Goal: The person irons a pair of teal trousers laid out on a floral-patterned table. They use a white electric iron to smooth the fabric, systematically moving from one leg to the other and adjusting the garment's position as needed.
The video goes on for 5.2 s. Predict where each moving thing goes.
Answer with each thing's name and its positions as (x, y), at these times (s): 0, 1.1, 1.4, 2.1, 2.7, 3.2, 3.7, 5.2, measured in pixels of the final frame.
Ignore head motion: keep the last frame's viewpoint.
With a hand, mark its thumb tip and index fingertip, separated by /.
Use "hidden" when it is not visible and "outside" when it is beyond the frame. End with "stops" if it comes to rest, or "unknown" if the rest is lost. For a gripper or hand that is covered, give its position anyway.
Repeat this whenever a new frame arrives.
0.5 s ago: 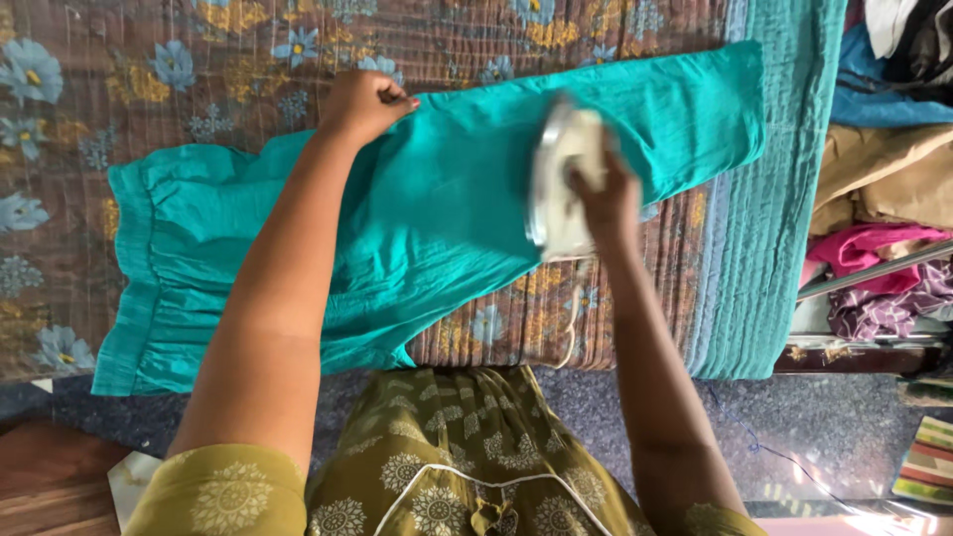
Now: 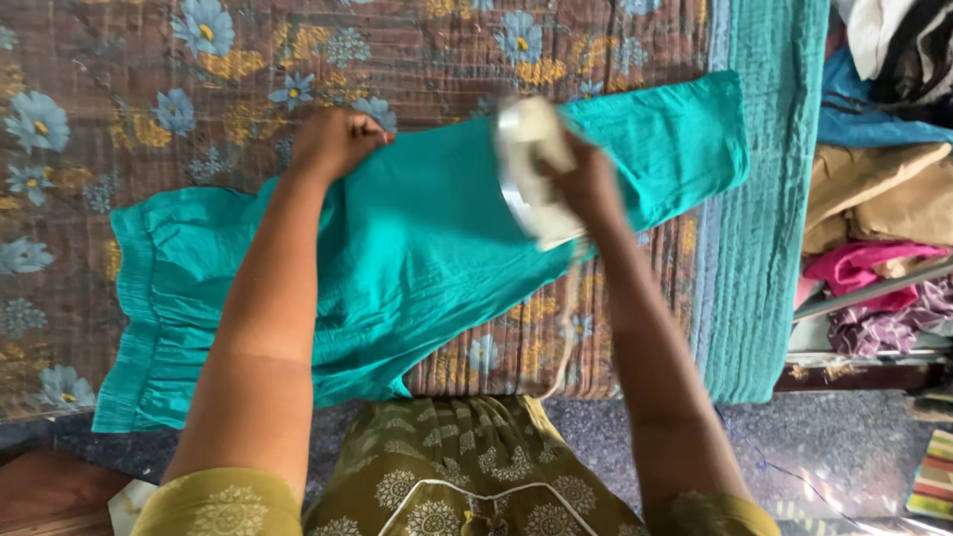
white electric iron: (538, 173) (446, 282) (637, 215) (504, 202) (599, 178) (714, 173) (821, 246) (791, 303)
teal trousers: (417, 246) (417, 246) (417, 246) (417, 246) (417, 246) (417, 246) (417, 246) (389, 238)
left hand: (383, 140)/(378, 140) (381, 133)/(372, 132) (382, 132)/(375, 125) (443, 238)/(412, 190) (438, 238)/(408, 189) (432, 233)/(403, 184) (397, 205)/(374, 162) (193, 193)/(192, 168)
right hand: (533, 159)/(547, 127) (453, 310)/(458, 268) (637, 206)/(669, 165) (491, 205)/(496, 149) (609, 171)/(606, 158) (713, 159)/(742, 121) (808, 277)/(839, 247) (560, 201)/(584, 172)

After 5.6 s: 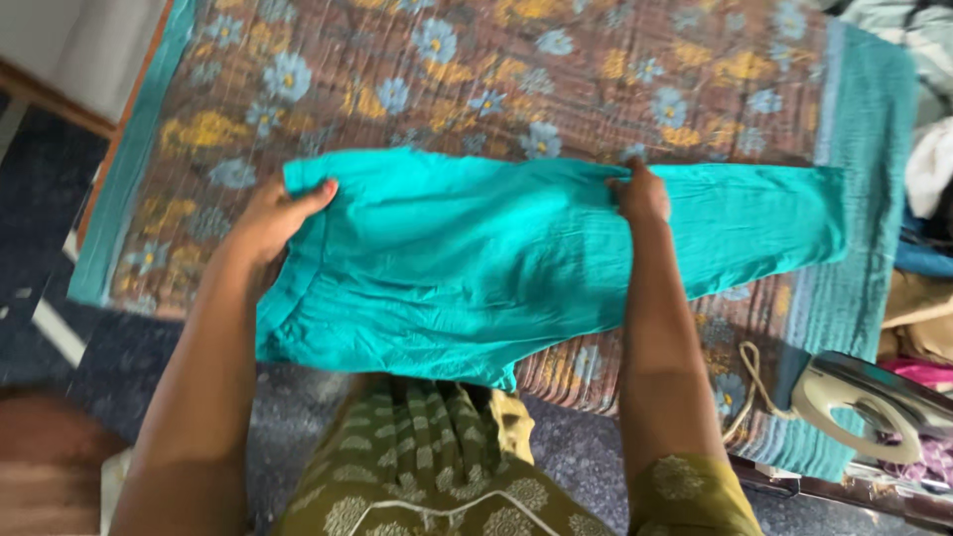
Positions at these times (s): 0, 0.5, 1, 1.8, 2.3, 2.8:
teal trousers: (499, 261) (517, 188) (531, 230) (497, 246) (486, 249) (551, 256)
right hand: (610, 184)/(628, 166) (800, 204)/(805, 201) (658, 287)/(692, 269) (534, 408)/(540, 384) (549, 437)/(546, 431) (697, 314)/(699, 316)

